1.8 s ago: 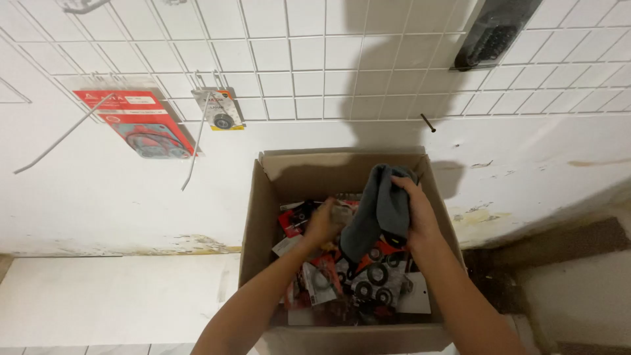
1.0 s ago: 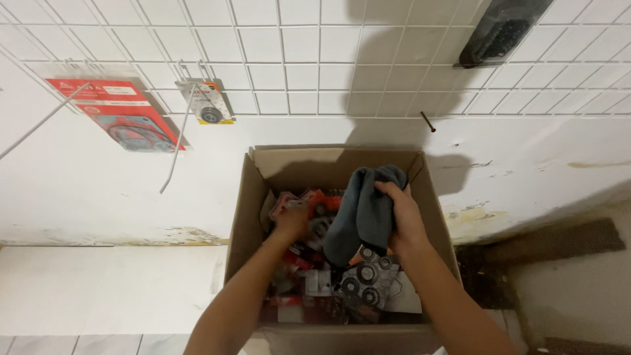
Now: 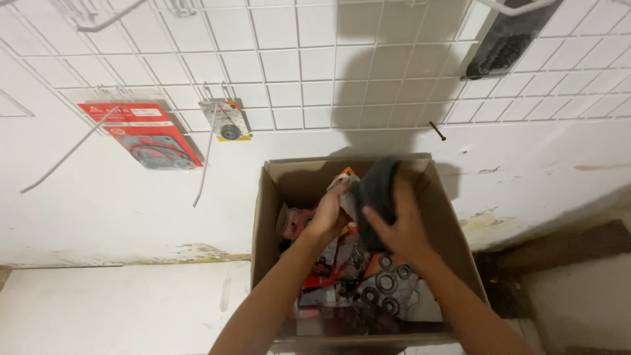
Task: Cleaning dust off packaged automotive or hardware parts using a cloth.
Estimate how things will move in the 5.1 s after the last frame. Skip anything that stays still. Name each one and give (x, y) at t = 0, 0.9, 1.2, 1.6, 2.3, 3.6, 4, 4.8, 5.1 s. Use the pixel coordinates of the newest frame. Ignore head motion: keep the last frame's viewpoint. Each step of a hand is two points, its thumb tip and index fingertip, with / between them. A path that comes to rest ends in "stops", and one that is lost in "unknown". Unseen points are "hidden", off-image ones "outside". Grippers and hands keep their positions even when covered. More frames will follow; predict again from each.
gray and yellow cloth: (377, 200) (362, 194) (359, 196) (366, 198) (365, 198) (363, 197) (363, 204) (358, 215) (342, 236)
small white and yellow bearing package: (345, 191) (352, 200) (353, 197) (351, 204) (349, 208) (351, 206) (346, 208) (337, 191) (331, 190)
left hand: (359, 181)/(357, 180) (337, 158)/(362, 170) (332, 157)/(359, 173) (344, 165)/(352, 178) (356, 174)/(354, 176) (340, 171)/(357, 190) (344, 161)/(342, 180) (303, 159)/(335, 167) (289, 164)/(335, 160)
right hand: (369, 208)/(386, 176) (370, 195)/(376, 167) (364, 203)/(352, 187) (367, 200)/(369, 177) (376, 192)/(370, 179) (372, 194)/(366, 187) (375, 200)/(368, 195) (368, 213)/(356, 199) (351, 229)/(336, 223)

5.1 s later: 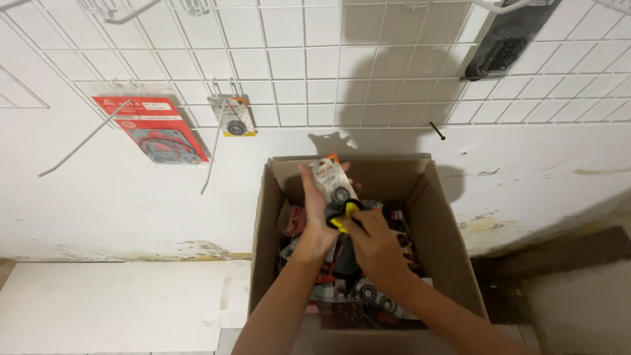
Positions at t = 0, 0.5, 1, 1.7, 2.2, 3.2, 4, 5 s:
gray and yellow cloth: (345, 231) (346, 231) (345, 218) (350, 217) (351, 199) (363, 194) (351, 207) (361, 205)
small white and yellow bearing package: (334, 186) (337, 186) (342, 185) (343, 188) (342, 193) (351, 206) (347, 197) (348, 197)
left hand: (294, 160)/(339, 157) (304, 158)/(348, 161) (317, 162)/(350, 163) (323, 162)/(350, 174) (322, 156)/(351, 157) (356, 155)/(366, 171) (350, 146)/(358, 161) (343, 150)/(342, 166)
right hand: (354, 224)/(339, 218) (356, 228)/(344, 219) (345, 221)/(340, 202) (356, 216)/(351, 203) (359, 195)/(351, 183) (373, 186)/(360, 172) (362, 202)/(347, 195) (371, 198)/(361, 193)

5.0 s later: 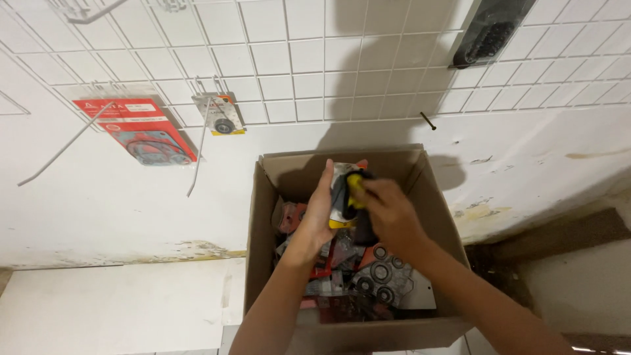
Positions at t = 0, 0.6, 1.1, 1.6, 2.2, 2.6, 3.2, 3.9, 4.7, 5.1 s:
gray and yellow cloth: (356, 202) (357, 208) (369, 193) (356, 196) (357, 219) (342, 239) (344, 229) (357, 209) (354, 206) (346, 204)
small white and yellow bearing package: (343, 195) (345, 195) (351, 205) (343, 203) (335, 188) (335, 188) (336, 189) (341, 198) (339, 196) (343, 201)
left hand: (336, 148)/(337, 164) (326, 163)/(357, 173) (338, 161)/(339, 173) (344, 156)/(344, 166) (303, 161)/(334, 155) (309, 172)/(329, 154) (311, 161)/(343, 158) (325, 169)/(344, 158) (323, 158)/(335, 158) (335, 165)/(348, 167)
right hand: (366, 195)/(356, 191) (371, 203)/(355, 194) (383, 185)/(370, 176) (372, 194)/(355, 174) (365, 211)/(358, 200) (349, 239)/(339, 221) (361, 224)/(345, 212) (369, 197)/(355, 187) (370, 198)/(352, 186) (361, 195)/(340, 182)

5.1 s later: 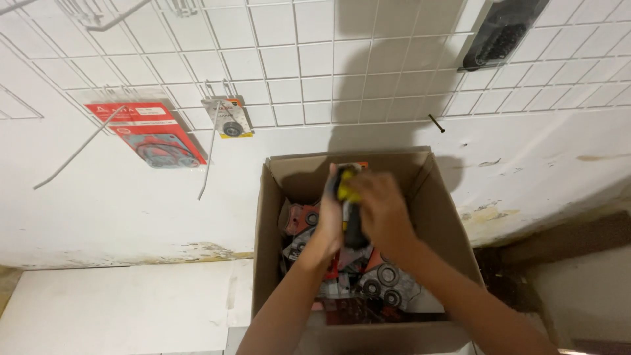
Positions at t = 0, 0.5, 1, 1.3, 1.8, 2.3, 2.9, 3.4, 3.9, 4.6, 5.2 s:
gray and yellow cloth: (350, 200) (367, 203) (384, 217) (353, 240) (344, 215) (361, 193) (345, 236) (349, 234) (362, 207) (345, 237) (363, 212)
small white and yellow bearing package: (347, 197) (347, 192) (353, 183) (336, 197) (339, 200) (349, 208) (343, 197) (345, 199) (346, 215) (352, 203) (349, 213)
left hand: (339, 161)/(352, 164) (344, 148)/(338, 162) (337, 157)/(335, 159) (323, 188)/(350, 181) (313, 180)/(347, 175) (344, 163)/(344, 179) (323, 181)/(345, 183) (324, 180)/(348, 187) (335, 200)/(358, 198) (326, 200)/(347, 210) (339, 198)/(354, 198)
right hand: (366, 192)/(344, 178) (384, 196)/(369, 177) (361, 208)/(376, 177) (360, 248)/(346, 225) (361, 216)/(344, 203) (368, 188)/(362, 169) (350, 230)/(337, 214) (357, 233)/(343, 223) (371, 218)/(362, 190) (363, 246)/(345, 223) (376, 223)/(366, 212)

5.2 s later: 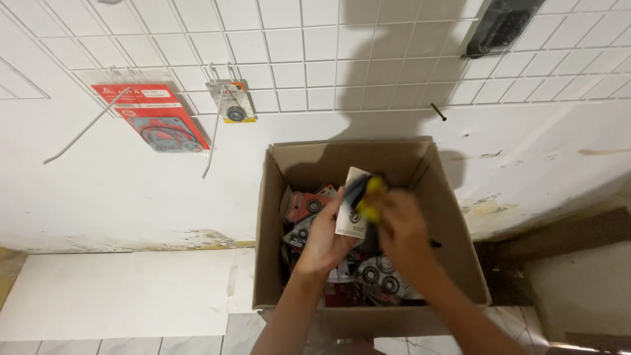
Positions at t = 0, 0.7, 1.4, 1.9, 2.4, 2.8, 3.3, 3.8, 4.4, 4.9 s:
gray and yellow cloth: (368, 202) (376, 204) (346, 240) (355, 221) (369, 206) (362, 221) (373, 204) (369, 204) (348, 242) (361, 232)
small white and yellow bearing package: (354, 203) (356, 213) (353, 204) (356, 211) (357, 223) (358, 214) (360, 223) (355, 222) (353, 205) (354, 213)
left hand: (344, 188)/(360, 189) (341, 200)/(361, 199) (332, 199)/(354, 202) (335, 202)/(355, 201) (348, 207)/(368, 202) (343, 203)/(363, 204) (353, 206)/(373, 206) (332, 197)/(366, 205) (330, 198)/(357, 204) (338, 203)/(363, 206)
right hand: (381, 214)/(371, 202) (387, 217)/(381, 192) (360, 253)/(344, 232) (372, 235)/(356, 212) (383, 221)/(372, 197) (378, 235)/(366, 212) (387, 220)/(378, 193) (382, 220)/(373, 191) (356, 260)/(347, 245) (374, 250)/(362, 228)

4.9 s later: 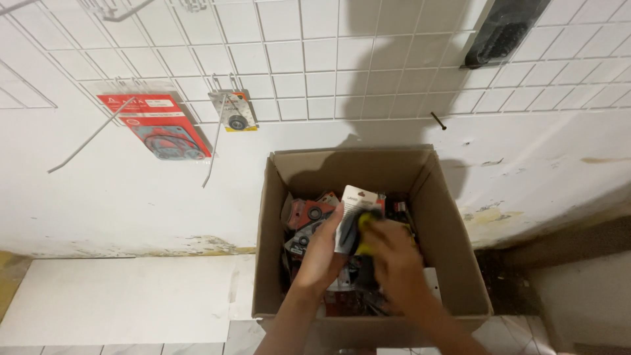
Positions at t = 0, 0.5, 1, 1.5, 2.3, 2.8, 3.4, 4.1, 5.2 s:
gray and yellow cloth: (362, 237) (370, 220) (376, 207) (364, 212) (366, 208) (373, 206) (357, 242) (381, 240) (381, 227)
small white and yellow bearing package: (354, 218) (355, 220) (358, 231) (351, 230) (352, 231) (358, 225) (352, 207) (354, 218) (363, 237)
left hand: (338, 208)/(363, 211) (342, 206)/(365, 203) (347, 216)/(367, 216) (344, 207)/(355, 213) (345, 218)/(364, 218) (346, 210)/(370, 211) (330, 203)/(352, 206) (356, 210)/(348, 192) (352, 217)/(379, 217)
right hand: (375, 255)/(363, 233) (385, 238)/(371, 213) (389, 222)/(377, 195) (375, 216)/(364, 204) (378, 222)/(369, 196) (385, 222)/(376, 196) (376, 257)/(366, 233) (374, 245)/(390, 219) (400, 240)/(388, 210)

